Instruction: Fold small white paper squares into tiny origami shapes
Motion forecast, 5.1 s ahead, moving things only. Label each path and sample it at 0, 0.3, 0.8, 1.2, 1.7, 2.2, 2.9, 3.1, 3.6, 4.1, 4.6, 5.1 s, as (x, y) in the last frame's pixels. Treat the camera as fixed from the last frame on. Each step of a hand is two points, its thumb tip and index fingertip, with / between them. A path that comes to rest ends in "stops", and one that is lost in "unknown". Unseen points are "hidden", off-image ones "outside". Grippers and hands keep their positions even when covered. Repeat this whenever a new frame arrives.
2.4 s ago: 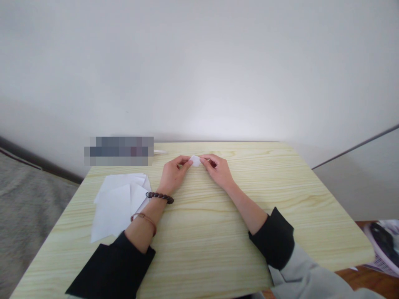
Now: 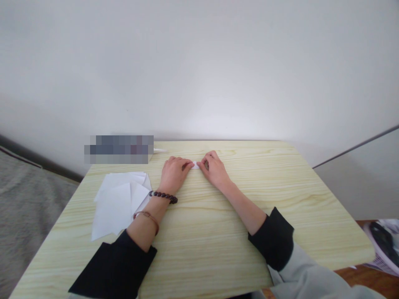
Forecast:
left hand: (193, 164)/(192, 165) (193, 164)/(192, 165) (195, 165)/(193, 163) (192, 163)/(192, 163) (193, 163)/(193, 164) (196, 163)/(197, 162) (194, 159)/(193, 159) (194, 161)/(193, 162) (197, 162)/(194, 161) (198, 164)/(195, 166) (200, 167)/(198, 168) (200, 169)/(199, 171)

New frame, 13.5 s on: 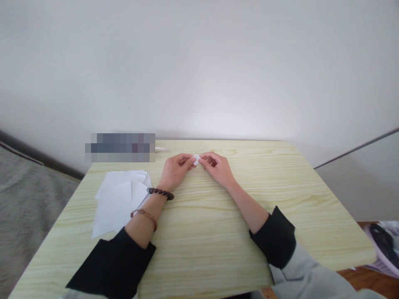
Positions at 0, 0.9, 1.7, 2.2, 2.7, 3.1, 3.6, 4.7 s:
right hand: (199, 160)/(199, 159) (198, 162)/(200, 167) (199, 162)/(202, 165) (199, 161)/(200, 163) (200, 163)/(199, 165) (199, 163)/(198, 166) (201, 161)/(200, 162) (206, 154)/(205, 156)

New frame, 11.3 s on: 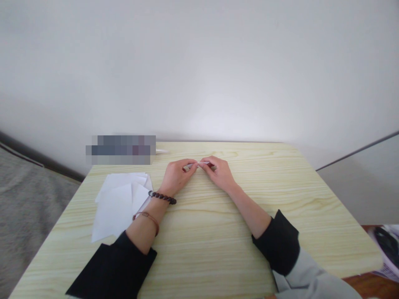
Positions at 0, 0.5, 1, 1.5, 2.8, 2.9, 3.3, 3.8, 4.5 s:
right hand: (200, 164)/(198, 166) (200, 166)/(199, 166) (205, 160)/(203, 156) (207, 157)/(204, 156) (203, 162)/(203, 161) (202, 163)/(202, 163) (201, 164)/(201, 163) (201, 164)/(201, 164) (205, 163)/(201, 163)

